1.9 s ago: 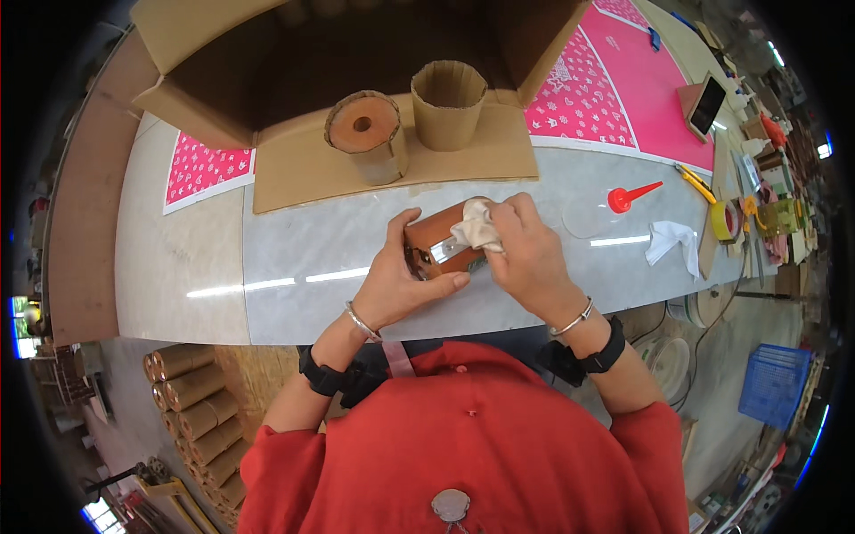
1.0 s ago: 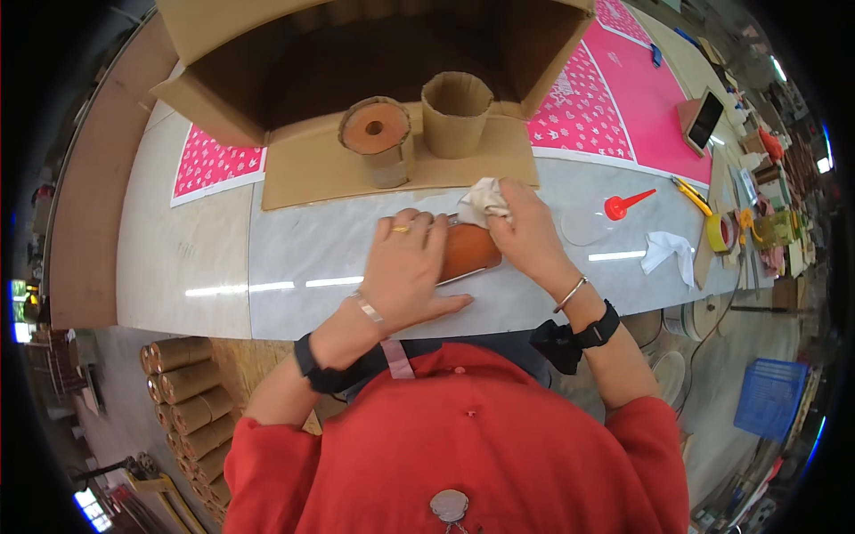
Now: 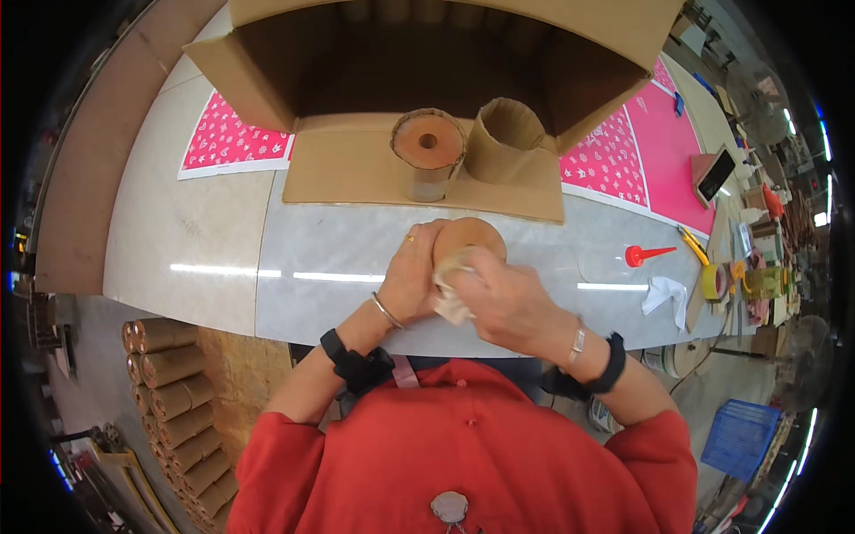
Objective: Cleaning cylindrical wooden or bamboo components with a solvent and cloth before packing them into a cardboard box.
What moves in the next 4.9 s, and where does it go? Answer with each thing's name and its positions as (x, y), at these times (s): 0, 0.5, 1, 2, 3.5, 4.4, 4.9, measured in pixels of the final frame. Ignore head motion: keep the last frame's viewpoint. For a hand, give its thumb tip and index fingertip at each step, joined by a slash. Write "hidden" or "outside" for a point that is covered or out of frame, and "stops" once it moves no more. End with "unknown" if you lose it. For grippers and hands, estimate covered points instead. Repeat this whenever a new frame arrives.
wooden cylinder with metal brackets: (468, 244) (465, 246) (472, 239) hidden (530, 243) (564, 269) (543, 281)
beige cleaning cloth: (453, 287) (450, 282) (439, 267) (424, 259) (557, 245) stops
cardboard sleeve: (504, 140) (504, 140) (504, 140) (504, 140) (504, 140) (453, 211) (435, 252)
left hand: (471, 290)/(447, 223) (467, 288)/(451, 225) (466, 291)/(454, 228) (468, 297)/(460, 231) (553, 305)/(528, 200) (403, 187)/(414, 174) (385, 251)/(397, 226)
right hand: (465, 294)/(459, 274) (464, 292)/(458, 275) (453, 282)/(437, 253) (450, 267)/(438, 241) (581, 266)/(536, 240) (585, 298)/(581, 244) (556, 317)/(575, 242)

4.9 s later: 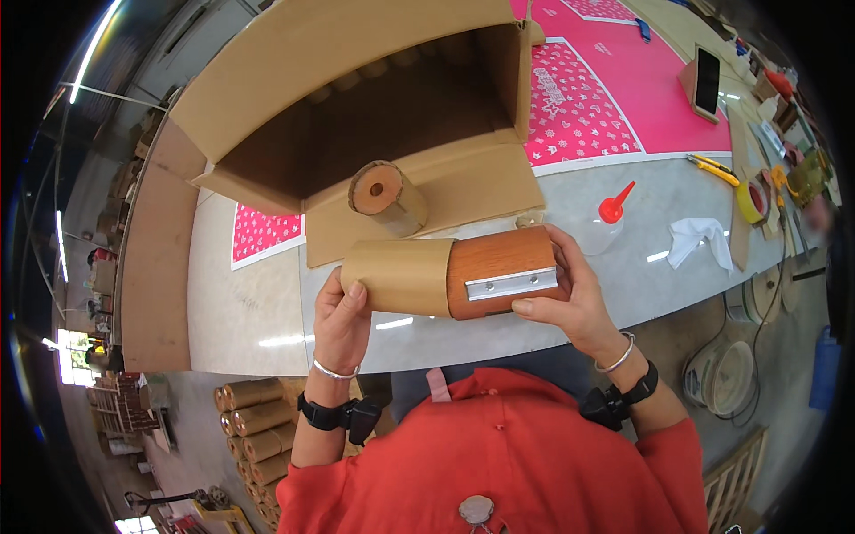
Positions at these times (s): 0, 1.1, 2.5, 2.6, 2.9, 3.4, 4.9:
wooden cylinder with metal brackets: (505, 272) (488, 273) (416, 299) stops
cardboard sleeve: (398, 276) (408, 293) hidden hidden hidden hidden hidden
left hand: (353, 287)/(363, 265) (385, 299)/(393, 275) (387, 299)/(390, 272) (389, 301)/(391, 272) (400, 315)/(389, 270) (444, 360)/(389, 272) (376, 310)/(378, 265)
right hand: (519, 304)/(537, 223) (498, 295)/(517, 230) (428, 286)/(439, 260) (430, 287)/(438, 261) (429, 292)/(429, 261) (436, 308)/(434, 265) (450, 295)/(448, 249)

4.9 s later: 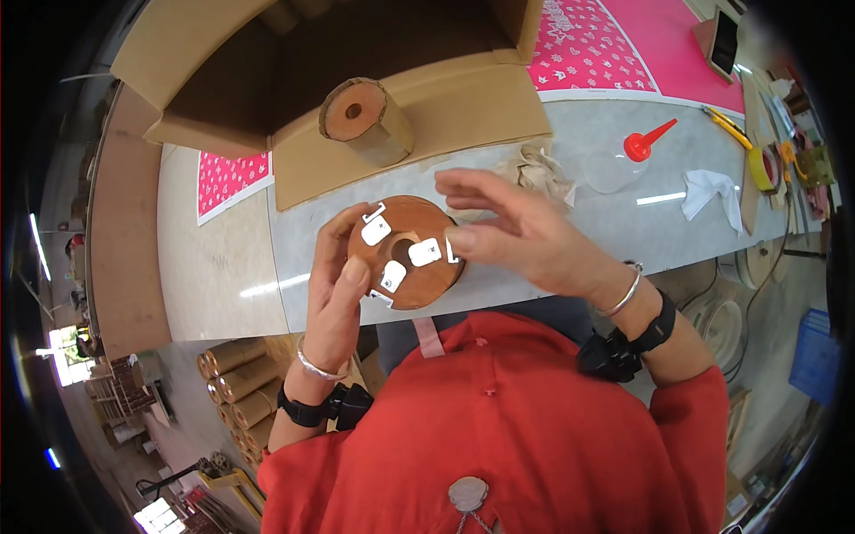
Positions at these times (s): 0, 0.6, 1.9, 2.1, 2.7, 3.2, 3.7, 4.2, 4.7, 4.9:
wooden cylinder with metal brackets: (406, 251) (414, 256) (421, 261) (422, 259) (438, 261) (461, 238) (471, 205) (277, 348) (281, 329) (276, 332)
cardboard sleeve: hidden hidden hidden hidden (453, 312) (489, 242) (489, 202) (258, 352) (272, 332) (291, 332)
left hand: (357, 263)/(357, 203) (390, 264)/(376, 206) (397, 266)/(385, 205) (401, 262)/(386, 201) (425, 268)/(410, 224) (456, 250)/(438, 213) (495, 262)/(437, 204) (250, 371)/(263, 342) (266, 350)/(284, 326) (275, 353)/(296, 328)
right hand: (452, 240)/(444, 181) (438, 258)/(433, 201) (428, 238)/(431, 216) (427, 232)/(433, 211) (444, 248)/(451, 221) (480, 216)/(472, 196) (483, 175)/(473, 165) (466, 223)/(466, 218) (488, 229)/(492, 218) (481, 230)/(488, 222)

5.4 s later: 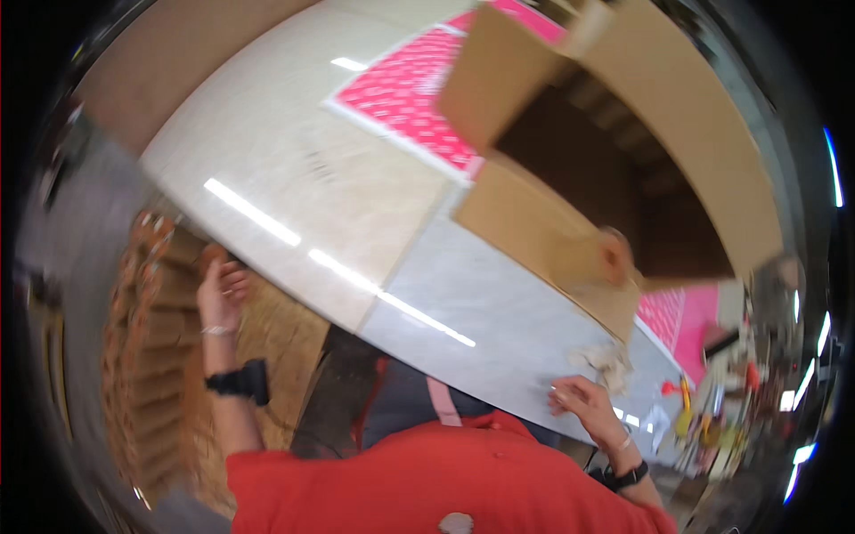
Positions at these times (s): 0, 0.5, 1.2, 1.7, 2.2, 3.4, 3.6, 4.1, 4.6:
beige cleaning cloth: (604, 364) (604, 364) (604, 364) (604, 364) (604, 364) (590, 349) (596, 349) (638, 369) (581, 363)
wooden cylinder with metal brackets: (612, 258) (612, 258) (602, 344) (590, 366) (590, 366) (590, 366) (590, 366) (572, 359) (556, 353)
cardboard sleeve: (581, 262) (581, 262) (567, 303) (573, 330) (611, 343) (591, 221) stops
left hand: (213, 258)/(231, 266) (564, 297)/(564, 232) (586, 283)/(572, 283) (542, 320)/(515, 318) (583, 351)/(562, 354) (552, 289)/(530, 285) (547, 379)/(557, 312) (542, 388)/(566, 322) (552, 386)/(563, 322)
right hand: (559, 393)/(553, 385) (586, 407)/(585, 398) (607, 403)/(617, 384) (593, 371)/(599, 354) (621, 375)/(631, 354) (586, 352)/(607, 340) (594, 351)/(610, 339) (648, 364)/(643, 347) (590, 359)/(600, 339)

